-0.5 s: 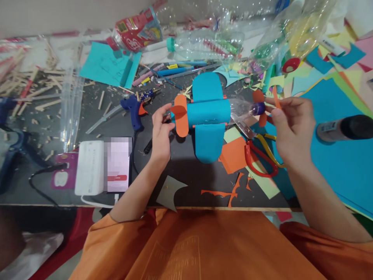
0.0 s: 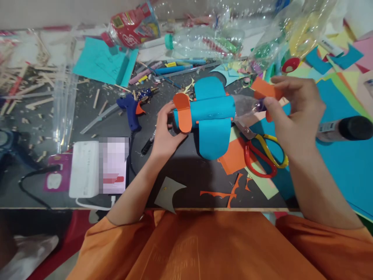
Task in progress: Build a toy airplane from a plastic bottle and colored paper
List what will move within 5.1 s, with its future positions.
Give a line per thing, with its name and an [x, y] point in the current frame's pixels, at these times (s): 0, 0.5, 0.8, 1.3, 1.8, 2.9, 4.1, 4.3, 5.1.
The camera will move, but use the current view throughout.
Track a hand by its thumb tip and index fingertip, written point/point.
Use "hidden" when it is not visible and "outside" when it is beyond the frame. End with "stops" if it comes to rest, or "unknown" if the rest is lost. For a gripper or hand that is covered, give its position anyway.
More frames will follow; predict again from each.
orange paper strip: [266, 89] [215, 112] [214, 112] [219, 106] [216, 110] [214, 113] stops
left hand: [187, 131]/[177, 106] [192, 130]/[177, 106] [193, 131]/[176, 101] [188, 130]/[175, 102] [186, 134]/[183, 110] [190, 136]/[203, 118] stops
right hand: [266, 101]/[269, 91] [219, 117]/[219, 115] [216, 117]/[217, 114] [222, 111]/[222, 106] [219, 115]/[218, 112] [221, 116]/[216, 113] [211, 113]/[215, 92] [213, 112]/[216, 92] [222, 109]/[217, 92]

